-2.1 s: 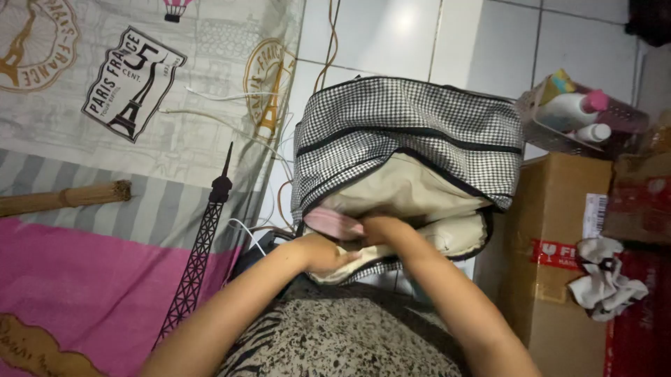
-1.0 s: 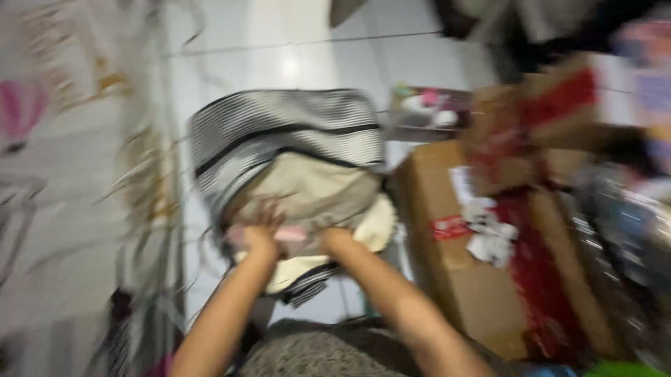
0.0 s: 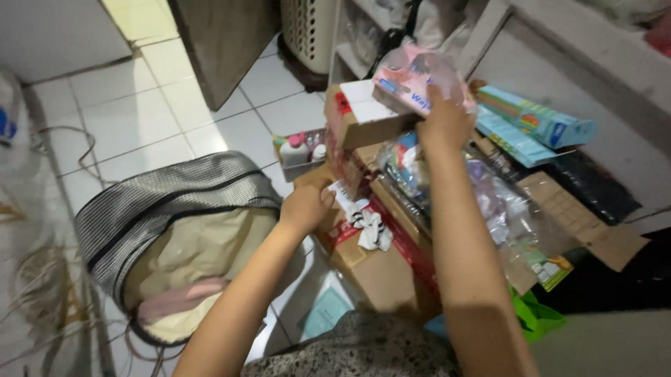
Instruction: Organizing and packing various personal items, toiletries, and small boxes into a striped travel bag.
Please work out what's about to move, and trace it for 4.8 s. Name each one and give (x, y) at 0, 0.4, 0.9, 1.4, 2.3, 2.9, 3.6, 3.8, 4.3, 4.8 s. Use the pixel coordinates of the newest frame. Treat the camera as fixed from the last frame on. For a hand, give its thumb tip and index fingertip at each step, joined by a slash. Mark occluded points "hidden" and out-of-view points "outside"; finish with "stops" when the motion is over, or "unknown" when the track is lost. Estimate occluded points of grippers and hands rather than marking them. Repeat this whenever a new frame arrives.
black and white checkered travel bag: (178, 243) (178, 243) (178, 243) (178, 243) (178, 243) (178, 243) (178, 243) (187, 243) (178, 246) (160, 240)
pink facial tissue pack: (421, 84) (335, 101) (315, 190) (328, 210) stops
small cardboard box with red tape: (367, 113) (367, 113) (367, 113) (387, 119) (214, 245) (240, 258) (237, 244) (243, 247) (253, 236) (276, 241)
left hand: (331, 193)/(330, 185) (314, 202)/(315, 193) (293, 215)/(303, 210) (324, 211)/(323, 208) (211, 272)/(213, 267) (208, 308)/(202, 306) (237, 263)/(204, 234) (251, 270)/(219, 231) (258, 259)/(225, 223) (275, 265)/(253, 226)
right hand: (419, 124)/(432, 88) (361, 154)/(360, 117) (318, 217)/(313, 195) (374, 131)/(354, 154) (255, 258)/(246, 225) (279, 255)/(256, 224) (263, 265)/(257, 226) (285, 268)/(277, 238) (297, 277)/(293, 272) (289, 269)/(287, 266)

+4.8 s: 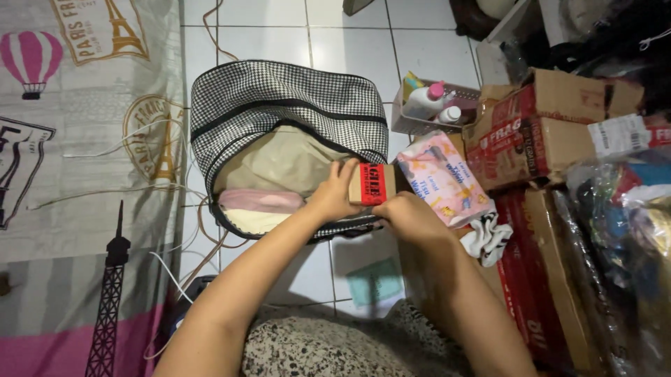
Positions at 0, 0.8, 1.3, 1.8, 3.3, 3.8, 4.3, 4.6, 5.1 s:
black and white checkered travel bag: (290, 149) (290, 155) (281, 159) (305, 162) stops
bunch of light blue pencil boxes: outside outside outside outside outside outside (512, 113) (386, 110) (368, 146)
left hand: (361, 210)/(356, 159) (359, 205)/(350, 156) (391, 178)/(393, 150) (603, 219)/(626, 189) (640, 197)/(665, 177) outside (475, 161)/(482, 110) (389, 129)/(389, 115) (376, 137)/(391, 121)
right hand: (381, 225)/(380, 220) (384, 221)/(375, 201) (401, 195)/(404, 166) outside outside outside (558, 159)/(600, 91) (403, 134)/(400, 116) (388, 148)/(383, 134)

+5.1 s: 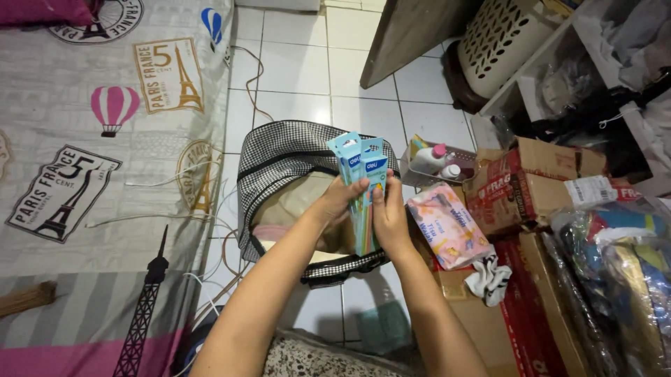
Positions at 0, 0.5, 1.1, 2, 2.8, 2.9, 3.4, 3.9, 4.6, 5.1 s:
bunch of light blue pencil boxes: (363, 188) (369, 191) (343, 189) (335, 233) (344, 228) stops
clear plastic package of colorful items: (624, 267) (624, 267) (624, 267) (624, 267) (624, 267) (624, 267) (630, 273) (602, 272) (592, 279) (595, 283)
left hand: (369, 180)/(382, 169) (382, 189)/(384, 175) (351, 191)/(335, 164) (334, 250)/(325, 228) (353, 208)/(357, 191) (390, 202)/(393, 185) (614, 333)/outside (611, 355)/outside (580, 315)/(630, 303) (581, 341)/(619, 342)
right hand: (378, 189)/(376, 180) (386, 187)/(395, 169) (343, 230)/(362, 199) (345, 232)/(340, 219) (354, 211)/(355, 200) (392, 205)/(392, 194) outside outside (629, 360)/(648, 310) outside/(645, 344)

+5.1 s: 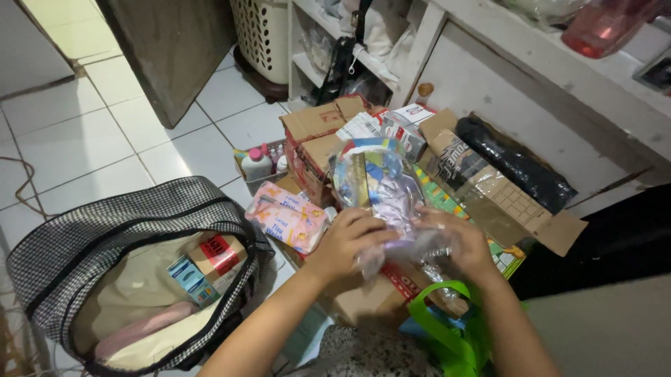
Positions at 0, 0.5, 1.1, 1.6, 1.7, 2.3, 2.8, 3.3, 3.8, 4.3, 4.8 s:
black and white checkered travel bag: (136, 272) (136, 272) (136, 272) (136, 272) (136, 272) (136, 272) (156, 267) (144, 275) (164, 266) (164, 264) (150, 263)
clear plastic package of colorful items: (386, 199) (377, 184) (390, 156) (158, 265) (139, 278) (129, 311) (91, 309) (86, 299) (15, 316) stops
left hand: (379, 249)/(395, 235) (369, 201)/(369, 203) (295, 181)/(294, 168) (143, 262)/(97, 247) (139, 284)/(86, 270) (159, 308)/(120, 309) (138, 271)/(135, 267) (135, 322)/(134, 308) (149, 261)/(147, 245) (139, 272)/(143, 259) (145, 288)/(148, 278)
right hand: (441, 231)/(420, 224) (382, 241)/(387, 200) (392, 194)/(405, 170) (214, 249)/(217, 229) (202, 265)/(204, 241) (207, 297)/(223, 256) (184, 330)/(154, 325) (204, 335)/(176, 347) (237, 342)/(235, 338) (223, 333)/(216, 331) (196, 297)/(196, 290)

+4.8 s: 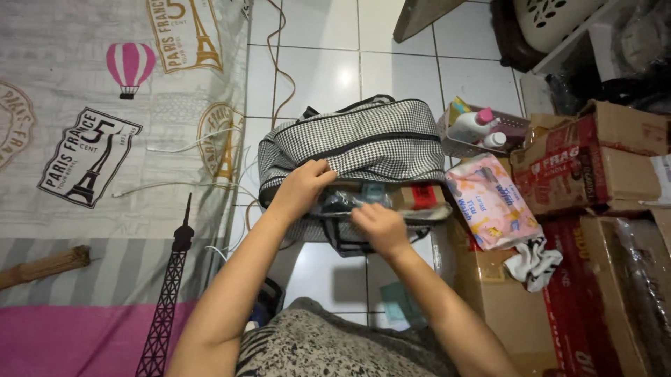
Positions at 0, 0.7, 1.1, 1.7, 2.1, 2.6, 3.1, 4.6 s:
black and white checkered travel bag: (351, 170) (355, 172) (357, 176) (351, 179) (350, 179) (338, 185) stops
small white and red box: hidden hidden hidden hidden hidden outside outside (363, 189)
left hand: (325, 185)/(332, 178) (391, 191)/(392, 184) (335, 181)/(337, 173) (283, 194)/(287, 181) (363, 203)/(359, 186) (555, 196)/(574, 167) (643, 242)/(665, 223) (342, 274)/(357, 257)
right hand: (355, 217)/(359, 211) (415, 208)/(413, 203) (406, 210)/(402, 198) (407, 201)/(406, 192) (396, 211)/(399, 200) (646, 159)/(660, 143) outside (379, 201)/(356, 164)

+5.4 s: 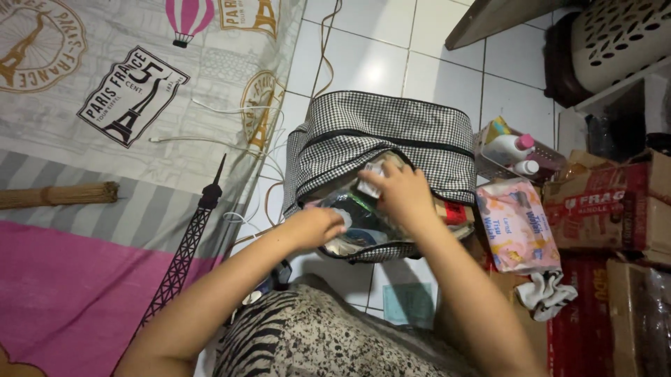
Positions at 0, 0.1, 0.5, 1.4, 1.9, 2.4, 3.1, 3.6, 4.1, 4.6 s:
black and white checkered travel bag: (380, 173) (376, 171) (383, 175) (396, 170) (398, 166) (400, 168) (397, 166) (400, 160) (406, 176) (406, 176)
small white and red box: (380, 180) (413, 199) (391, 196) (397, 182) (384, 178) (374, 186) (375, 194) stops
left hand: (346, 235)/(341, 229) (338, 219)/(337, 210) (354, 172)/(359, 157) (370, 162)/(367, 157) (369, 161)/(366, 155) (368, 161)/(366, 154) (358, 184)/(378, 178) (371, 182)/(374, 166) (576, 247)/(598, 226) outside
right hand: (380, 204)/(357, 174) (369, 197)/(354, 180) (380, 208)/(364, 174) (381, 200)/(379, 169) (385, 196)/(371, 171) (375, 201)/(365, 171) (390, 204)/(391, 199) (387, 207)/(398, 198) (608, 239)/(620, 220) outside

